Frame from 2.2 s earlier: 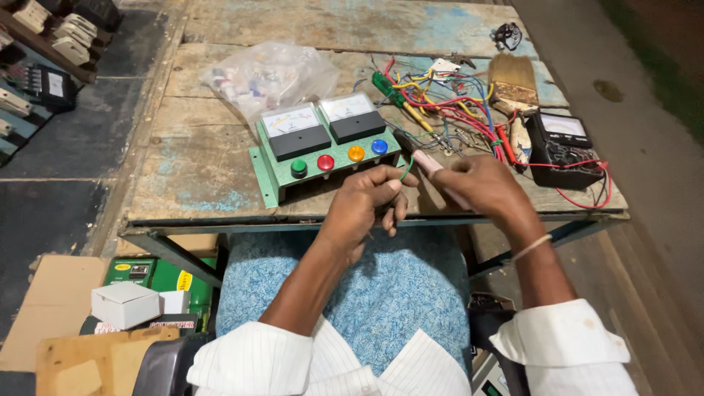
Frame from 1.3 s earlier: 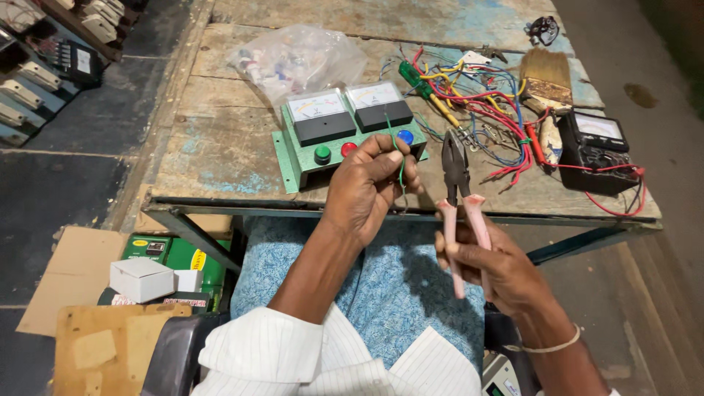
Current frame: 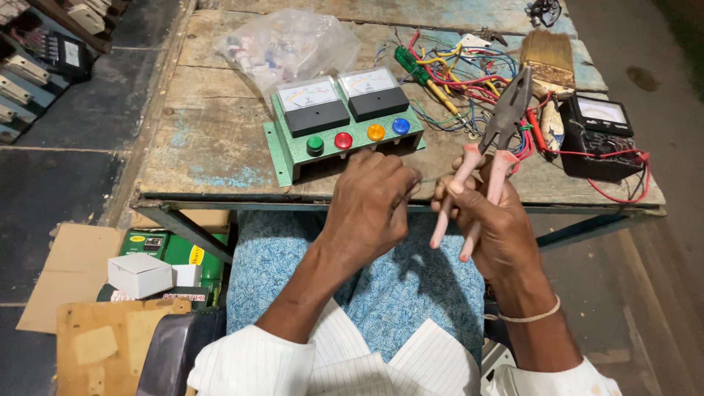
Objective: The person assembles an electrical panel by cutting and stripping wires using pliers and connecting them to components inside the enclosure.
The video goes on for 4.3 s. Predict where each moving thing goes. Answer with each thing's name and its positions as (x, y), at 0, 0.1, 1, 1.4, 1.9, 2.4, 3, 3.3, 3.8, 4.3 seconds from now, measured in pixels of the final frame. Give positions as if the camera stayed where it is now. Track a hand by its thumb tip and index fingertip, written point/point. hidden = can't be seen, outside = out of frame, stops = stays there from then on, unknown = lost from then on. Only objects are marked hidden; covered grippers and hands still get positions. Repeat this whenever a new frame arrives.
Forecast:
pink-handled pliers: (488, 154) (483, 163) (438, 218) (433, 222) (468, 231) (497, 205) (466, 212) (458, 215) (491, 192) (491, 193)
short green wire: (424, 181) (419, 175) (405, 164) (406, 168) (411, 173) (421, 186) (420, 183) stops
left hand: (401, 193)/(412, 184) (396, 186)/(407, 178) (398, 173)/(405, 161) (396, 173)/(399, 170) (392, 182)/(401, 173) (405, 194)/(413, 182) (412, 191)/(415, 187) (414, 189)/(415, 184) (411, 188)/(409, 183) (411, 189)/(408, 186)
right hand: (458, 187)/(460, 164) (458, 200)/(455, 171) (437, 260)/(425, 233) (410, 246)/(421, 245) (457, 259)/(443, 246) (486, 234)/(475, 218) (461, 232)/(456, 250) (468, 220)/(460, 243) (482, 225)/(458, 234) (485, 231)/(474, 201)

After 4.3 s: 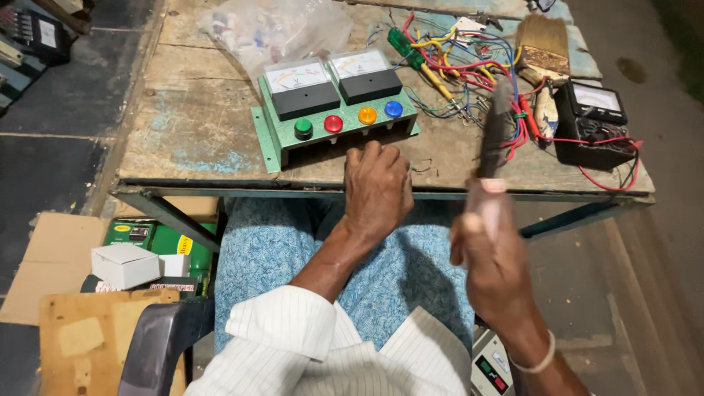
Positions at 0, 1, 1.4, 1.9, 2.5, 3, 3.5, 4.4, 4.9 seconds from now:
pink-handled pliers: (489, 179) (482, 184) (474, 196) (486, 163) (470, 180) (472, 191) (461, 156) stops
short green wire: (415, 167) (417, 169) (417, 160) (416, 161) (415, 159) (419, 160) (430, 174) (439, 184) (430, 177)
left hand: (408, 177)/(405, 173) (410, 172)/(405, 170) (411, 166)/(407, 161) (404, 166)/(421, 167) (408, 169)/(423, 166) (415, 157)/(424, 165) (421, 172)/(425, 171) (414, 190)/(427, 185) (416, 182)/(422, 172)
right hand: (483, 218)/(472, 189) (469, 224)/(461, 217) (458, 242)/(455, 208) (464, 215)/(463, 169) (457, 238)/(454, 185) (468, 236)/(458, 197) (452, 187)/(478, 156) (463, 186)/(458, 209) (442, 207)/(465, 168)

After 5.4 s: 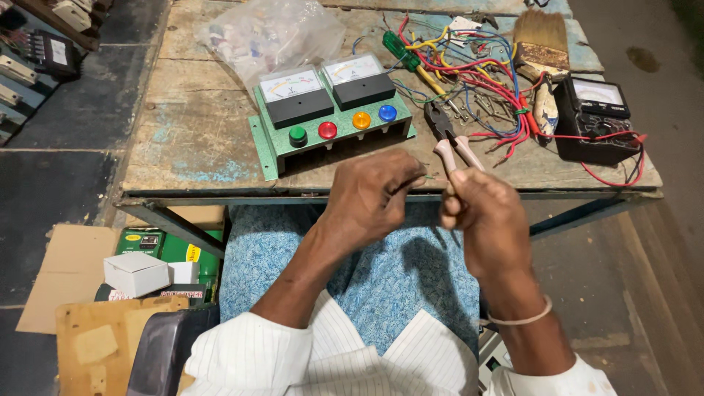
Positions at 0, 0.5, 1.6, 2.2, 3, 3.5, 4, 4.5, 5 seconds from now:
short green wire: (427, 177) (418, 174) (423, 177) (419, 177) (413, 172) (419, 178) (421, 177) (417, 173) (414, 167)
right hand: (444, 178)/(450, 177) (442, 189)/(465, 161) (437, 184)/(430, 182) (445, 178)/(435, 194) (488, 166)/(453, 191) (452, 174)/(432, 199) (456, 173)/(443, 195) (452, 177)/(447, 198) (459, 175)/(448, 194)

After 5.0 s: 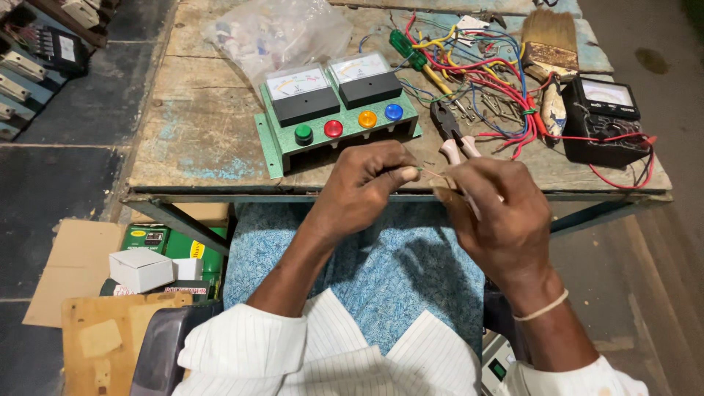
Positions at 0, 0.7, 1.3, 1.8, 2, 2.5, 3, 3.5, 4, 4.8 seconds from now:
left hand: (412, 174)/(410, 174) (412, 177)/(410, 173) (411, 177)/(407, 174) (413, 176)/(410, 174) (416, 177)/(413, 173) (410, 183)/(406, 182) (377, 125)/(423, 165) (404, 173)/(418, 175) (400, 180)/(421, 177) (403, 169)/(410, 165)
right hand: (467, 178)/(455, 197) (462, 176)/(447, 190) (462, 174)/(453, 188) (465, 175)/(453, 201) (460, 179)/(448, 201) (425, 186)/(435, 179) (463, 161)/(443, 174) (463, 159)/(440, 167) (437, 179)/(441, 170) (462, 172)/(496, 156)

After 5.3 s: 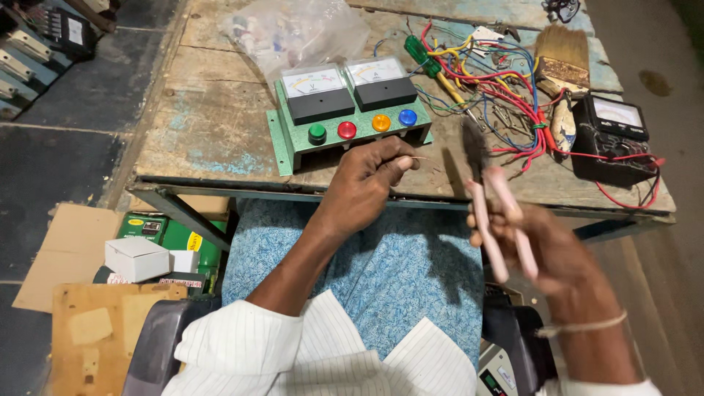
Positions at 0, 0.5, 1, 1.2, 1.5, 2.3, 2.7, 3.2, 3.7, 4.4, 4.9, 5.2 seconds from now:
pink-handled pliers: (484, 183) (474, 218) (464, 215) (452, 253) (454, 247) (451, 218) (447, 252) (462, 227) (442, 262) (446, 223) (454, 236) (448, 219)
short green wire: (414, 157) (399, 156) (400, 164) (401, 175) (395, 162) stops
left hand: (411, 162)/(417, 162) (391, 161)/(395, 168) (393, 168)/(399, 166) (392, 170)/(398, 165) (386, 164)/(390, 159) (385, 170)/(392, 162) (386, 164)/(395, 155) (379, 159)/(391, 147) (384, 163)/(397, 155) (376, 162)/(391, 150) (379, 162)/(391, 153) (377, 170)/(394, 154)
right hand: (500, 214)/(469, 214) (481, 259)/(486, 206) (485, 253)/(483, 196) (453, 286)/(446, 243) (459, 291)/(430, 250) (465, 251)/(470, 202) (456, 298)/(423, 264) (473, 269)/(481, 202) (427, 313)/(407, 275) (457, 259)/(469, 205) (440, 283)/(427, 242) (456, 259)/(469, 196)

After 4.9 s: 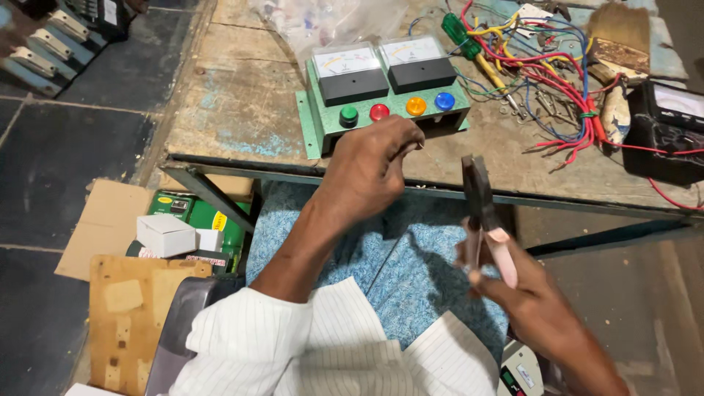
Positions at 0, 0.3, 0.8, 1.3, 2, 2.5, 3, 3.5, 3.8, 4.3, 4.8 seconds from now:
pink-handled pliers: (486, 231) (482, 214) (476, 217) (476, 220) (498, 227) (473, 219) (482, 235) (477, 215) (472, 237) (489, 225) (476, 243)
left hand: (405, 148)/(418, 139) (403, 157)/(422, 140) (409, 156)/(426, 145) (408, 160)/(424, 146) (400, 142)/(419, 129) (404, 144)/(420, 131) (400, 137)/(414, 123) (406, 146)/(424, 133) (405, 155)/(427, 140) (399, 138)/(415, 125) (409, 145)/(423, 134)
right hand: (468, 278)/(454, 235) (486, 254)/(504, 187) (482, 254)/(497, 201) (479, 251)/(491, 206) (488, 266)/(502, 208) (478, 254)/(485, 203) (467, 281)/(459, 240) (482, 257)/(499, 189) (465, 267)/(468, 227) (484, 263)/(502, 205) (453, 290)/(452, 243)

